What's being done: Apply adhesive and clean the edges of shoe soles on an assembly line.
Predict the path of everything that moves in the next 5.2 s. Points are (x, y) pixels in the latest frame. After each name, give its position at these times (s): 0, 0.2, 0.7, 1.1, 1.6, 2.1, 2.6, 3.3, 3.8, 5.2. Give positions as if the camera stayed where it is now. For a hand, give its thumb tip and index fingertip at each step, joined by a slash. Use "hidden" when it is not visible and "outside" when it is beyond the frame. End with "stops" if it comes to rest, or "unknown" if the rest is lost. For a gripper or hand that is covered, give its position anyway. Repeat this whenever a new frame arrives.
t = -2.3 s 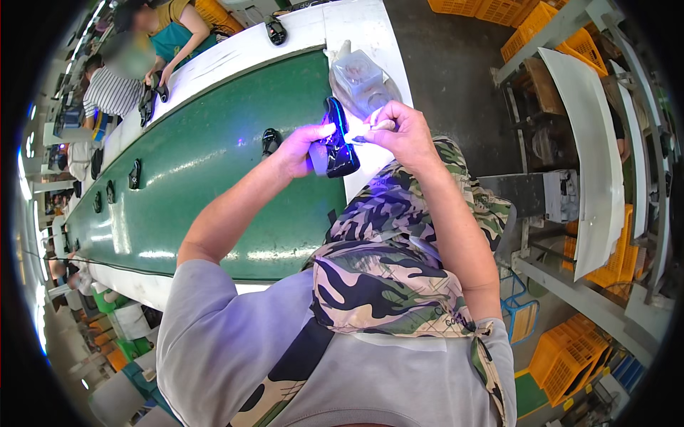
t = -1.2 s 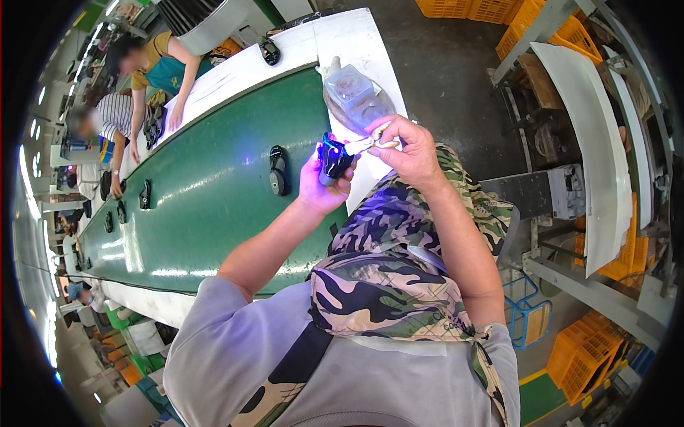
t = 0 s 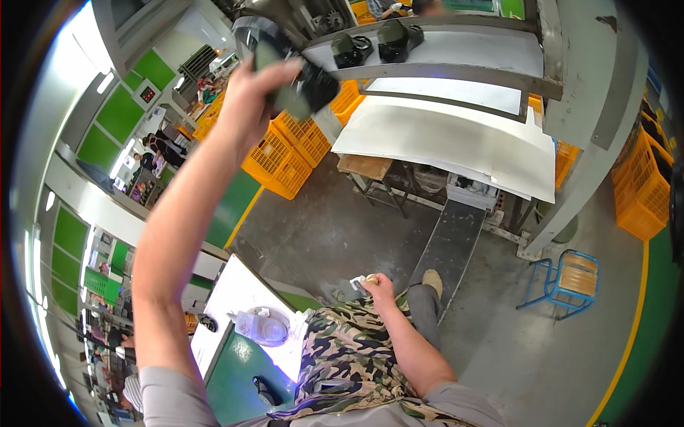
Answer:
black and olive sandal: (284, 68) (387, 23) hidden hidden hidden hidden hidden hidden hidden hidden
black and olive sandal: (265, 392) (265, 392) (265, 392) (265, 392) (279, 386) (243, 376) (234, 382) (237, 380) (240, 374) (248, 384)
metal clip with taped handles: (364, 283) (365, 282) (378, 275) (375, 283) (368, 293) (270, 323) (231, 342) (238, 355) (231, 354) (240, 356)
used white cloth pad: (356, 283) (357, 282) (370, 275) (373, 277) (363, 289) (268, 330) (226, 346) (232, 358) (227, 361) (237, 362)
left hand: (294, 69)/(288, 60) outside (420, 127)/(407, 97) (260, 376)/(252, 374) (283, 382)/(276, 386) (249, 375)/(237, 370) (235, 378)/(217, 373) (238, 377)/(221, 370) (242, 376)/(226, 366) (244, 384)/(253, 377)
right hand: (361, 282)/(368, 281) (363, 281)/(369, 281) (378, 274)/(383, 272) (378, 276)/(380, 275) (366, 287)/(372, 284) (266, 323)/(269, 319) (229, 345)/(230, 340) (236, 354)/(234, 350) (229, 357)/(232, 352) (239, 358)/(242, 353)

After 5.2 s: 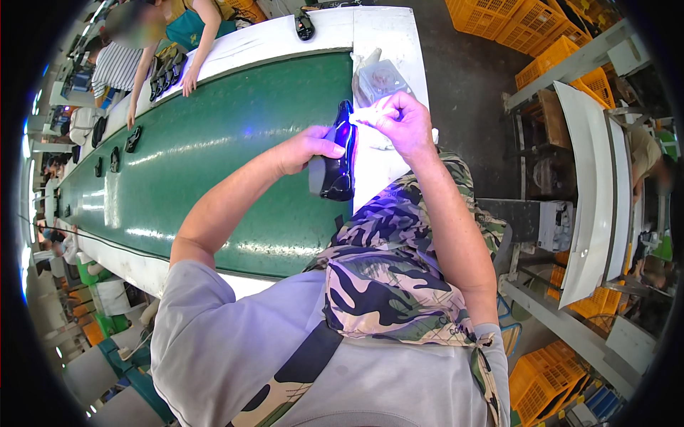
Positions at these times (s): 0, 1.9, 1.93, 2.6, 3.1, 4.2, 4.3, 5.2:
black and olive sandal: (338, 153) (338, 158) (338, 157) (372, 125) (641, 174) hidden hidden hidden
metal clip with taped handles: (377, 115) (389, 145) (390, 144) (488, 147) (492, 199) (502, 204) (506, 200) (493, 202)
used white cloth pad: (361, 116) (370, 143) (370, 143) (480, 138) (491, 191) (503, 196) (507, 193) (493, 195)
left hand: (342, 152)/(354, 149) (329, 142)/(358, 148) (328, 142)/(359, 148) (362, 102)/(391, 115) (645, 184)/(648, 153) unknown
right hand: (372, 116)/(387, 118) (385, 152)/(398, 148) (385, 151)/(398, 147) (485, 146)/(491, 151) (495, 195)/(495, 200) (505, 205)/(505, 203) (511, 201)/(511, 199) (498, 203)/(500, 203)

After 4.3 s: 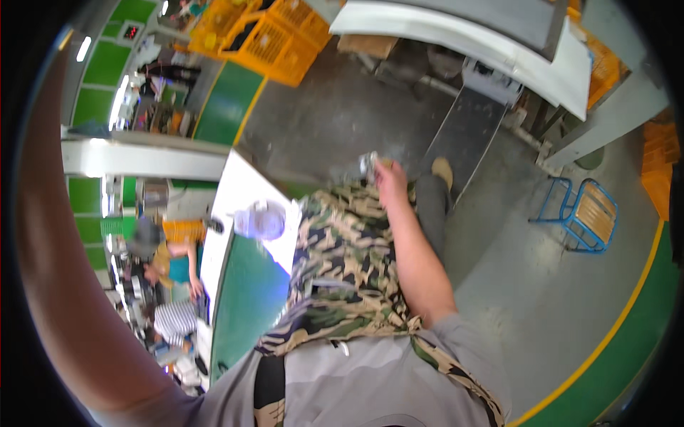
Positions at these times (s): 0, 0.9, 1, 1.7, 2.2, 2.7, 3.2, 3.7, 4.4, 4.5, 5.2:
metal clip with taped handles: (375, 167) (376, 179) (375, 182) (374, 179) (363, 185) (304, 211) (289, 220) (277, 216) (328, 186) (331, 186) (360, 182)
used white cloth pad: (367, 163) (369, 176) (367, 180) (367, 179) (354, 186) (289, 216) (283, 227) (269, 211) (258, 197) (260, 198) (267, 206)
right hand: (378, 161)/(378, 158) (378, 174)/(382, 171) (376, 178)/(381, 175) (376, 174)/(377, 173) (364, 182)/(367, 178) (308, 217)/(306, 212) (292, 229)/(290, 223) (281, 222)/(280, 216) (325, 189)/(330, 178) (330, 188)/(335, 178) (361, 180)/(364, 172)

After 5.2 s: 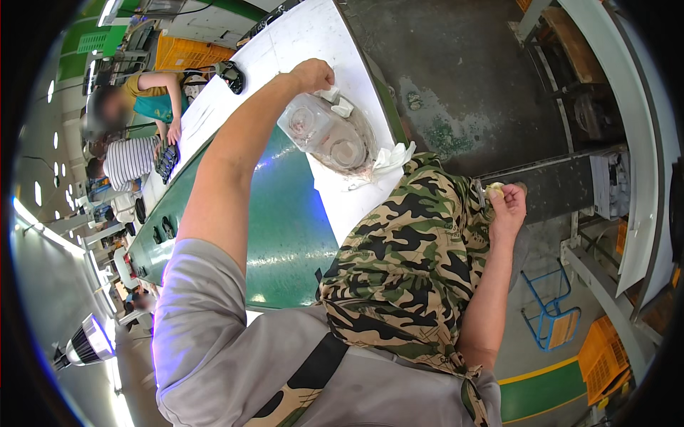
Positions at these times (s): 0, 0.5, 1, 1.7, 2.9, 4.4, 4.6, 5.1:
metal clip with taped handles: (489, 191) (491, 193) (490, 191) (490, 190) (484, 190) (391, 277) (376, 272) (370, 273)
fresh white cloth pad: (342, 108) (342, 108) (344, 111) (343, 109) (363, 100) (354, 314) (330, 310) (317, 302)
left hand: (327, 89)/(329, 87) (333, 92)/(338, 85) (339, 107)/(343, 104) (338, 106)/(341, 102) (354, 101)/(355, 96) (364, 277)/(368, 265) (348, 282)/(356, 259) (339, 280)/(340, 259)
right hand: (493, 191)/(503, 187) (494, 191)/(504, 187) (493, 190)/(504, 187) (493, 189)/(503, 187) (489, 189)/(497, 185) (384, 287)/(387, 271) (371, 283)/(372, 269) (360, 278)/(363, 265)

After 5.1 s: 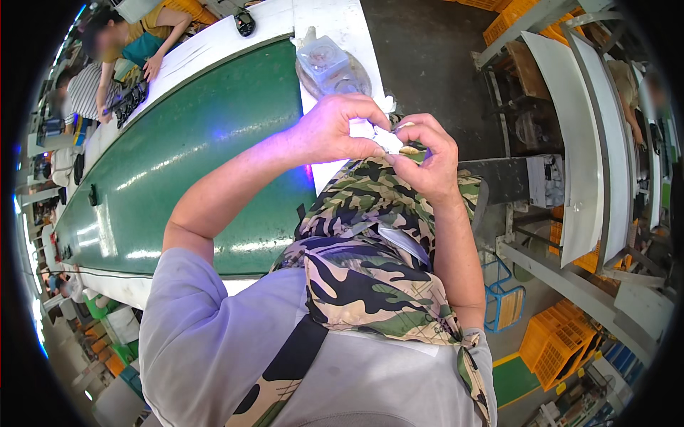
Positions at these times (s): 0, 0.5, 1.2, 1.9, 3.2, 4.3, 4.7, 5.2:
metal clip with taped handles: (406, 148) (400, 146) (397, 143) (385, 152) (437, 125) (427, 145) (432, 148) (437, 161)
fresh white cloth pad: (385, 140) (384, 147) (378, 141) (376, 147) (386, 130) (406, 142) (414, 146) (412, 153)
left hand: (377, 153)/(383, 132) (378, 158)/(383, 138) (372, 151)/(372, 135) (373, 145)/(371, 139) (377, 132)/(377, 124) (395, 138)/(390, 129) (402, 141)/(400, 134) (398, 157)/(401, 145)
right hand: (394, 156)/(401, 140) (401, 147)/(397, 142) (389, 151)/(399, 137) (389, 151)/(391, 142) (450, 124)/(468, 110) (435, 135)/(457, 135) (438, 140)/(458, 139) (437, 175)/(462, 164)

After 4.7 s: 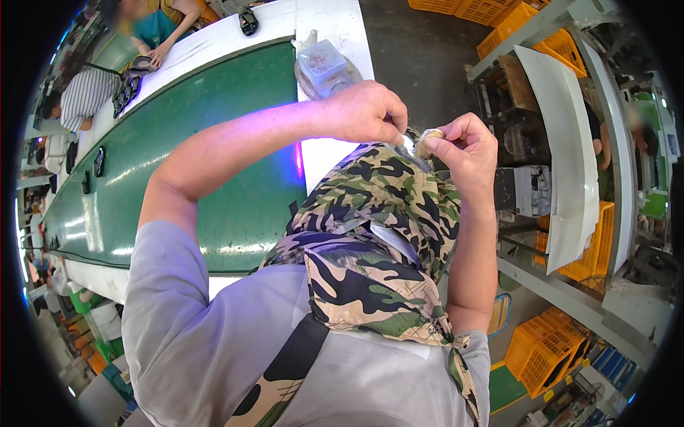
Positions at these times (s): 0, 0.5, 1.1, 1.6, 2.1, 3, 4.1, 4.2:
metal clip with taped handles: (424, 146) (430, 157) (436, 154) (443, 158) (450, 162) (448, 154) stops
fresh white cloth pad: (407, 144) (406, 148) (412, 148) (420, 151) (431, 158) (426, 138) (433, 140) (433, 140)
left hand: (396, 139)/(394, 133) (393, 152)/(396, 141) (399, 149)/(401, 138) (408, 146)/(407, 140) (422, 152)/(421, 148) (416, 134)/(423, 127) (427, 139)/(428, 135) (427, 139)/(429, 135)
right hand: (430, 139)/(449, 138) (429, 170)/(453, 160) (433, 168)/(448, 148) (443, 162)/(450, 155) (451, 162)/(458, 156) (458, 153)/(462, 147) (460, 153)/(462, 153) (460, 153)/(462, 153)

